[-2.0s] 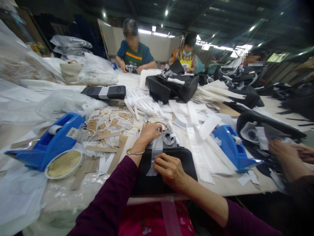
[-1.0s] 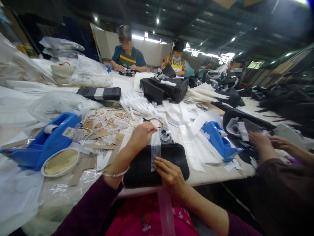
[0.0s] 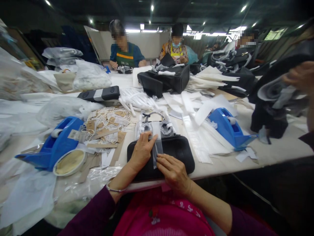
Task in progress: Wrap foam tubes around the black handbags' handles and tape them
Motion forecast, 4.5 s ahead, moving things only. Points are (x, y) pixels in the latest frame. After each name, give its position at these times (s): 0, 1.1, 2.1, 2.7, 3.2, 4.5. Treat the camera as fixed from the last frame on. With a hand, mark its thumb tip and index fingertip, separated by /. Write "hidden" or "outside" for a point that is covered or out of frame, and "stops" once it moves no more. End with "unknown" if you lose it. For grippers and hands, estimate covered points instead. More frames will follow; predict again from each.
translucent white wrapping strip: (158, 144) (158, 151) (159, 164) (161, 205) (158, 173) (158, 159)
left hand: (149, 144)/(158, 136) (154, 158)/(162, 150) (158, 166)/(163, 157) (158, 167)/(163, 157) (156, 167)/(162, 159) (152, 165)/(160, 155)
right hand: (161, 167)/(155, 167) (155, 182)/(153, 174) (176, 193)/(166, 189) outside (163, 168)/(156, 171) (155, 141)/(156, 141)

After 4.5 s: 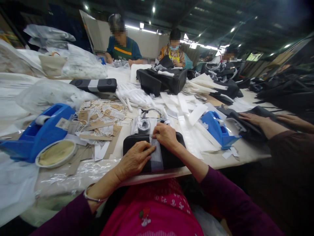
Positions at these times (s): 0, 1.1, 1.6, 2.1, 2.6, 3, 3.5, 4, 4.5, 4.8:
right hand: (153, 136)/(154, 136) (237, 126)/(235, 128) (248, 134)/(247, 133) (248, 147)/(246, 148) (162, 136)/(162, 140) (152, 131)/(152, 133) (149, 130)/(150, 130) (152, 128)/(153, 120) (157, 115)/(154, 112) (170, 129)/(174, 119)

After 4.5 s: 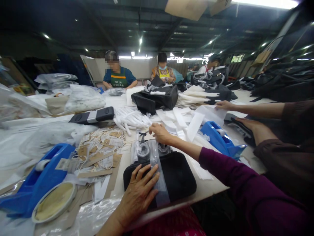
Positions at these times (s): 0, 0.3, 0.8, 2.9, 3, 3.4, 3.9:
black handbag with coiled wrapped straps: (159, 176) (159, 176) (158, 176) (159, 174) (160, 176) (161, 177) (162, 187)
translucent white wrapping strip: (158, 176) (158, 176) (158, 174) (158, 173) (158, 172) (161, 174) (167, 182)
left hand: (154, 189)/(161, 176) (153, 189)/(162, 177) (132, 174)/(129, 161) unknown
right hand: (155, 137)/(152, 134) (170, 151)/(173, 138) (175, 164)/(172, 156) (180, 164)/(172, 154) (181, 165)/(171, 153) (181, 163)/(172, 153) (186, 167)/(179, 161)

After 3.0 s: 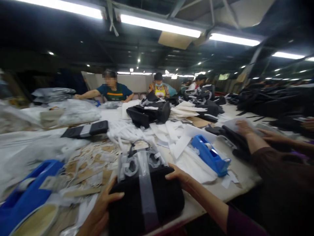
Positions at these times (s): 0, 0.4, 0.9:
black handbag with coiled wrapped straps: (146, 193) (149, 194) (152, 205)
translucent white wrapping strip: (146, 189) (145, 191) (147, 200)
left hand: (122, 193)/(117, 177) (124, 193)/(125, 174) (121, 198)/(127, 178)
right hand: (167, 180)/(160, 169) (167, 178)/(161, 169) (173, 182)/(168, 176)

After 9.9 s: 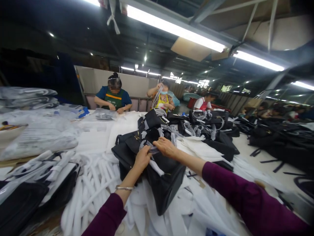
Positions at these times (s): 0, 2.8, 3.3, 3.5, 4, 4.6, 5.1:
black handbag with gold zipper: (163, 172) outside outside outside outside outside outside
right hand: (158, 146)/(155, 146) outside outside outside outside unknown

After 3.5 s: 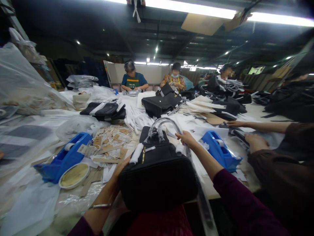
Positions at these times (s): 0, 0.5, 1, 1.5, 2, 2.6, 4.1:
black handbag with gold zipper: (158, 170) (161, 171) (161, 172) (162, 174) (161, 175) (161, 173) (153, 144)
right hand: (176, 135)/(177, 136) (182, 146)/(181, 145) (183, 173)/(182, 155) (186, 179)/(182, 158) (185, 175)/(177, 154) (174, 164)/(175, 149) (188, 107)/(184, 106)

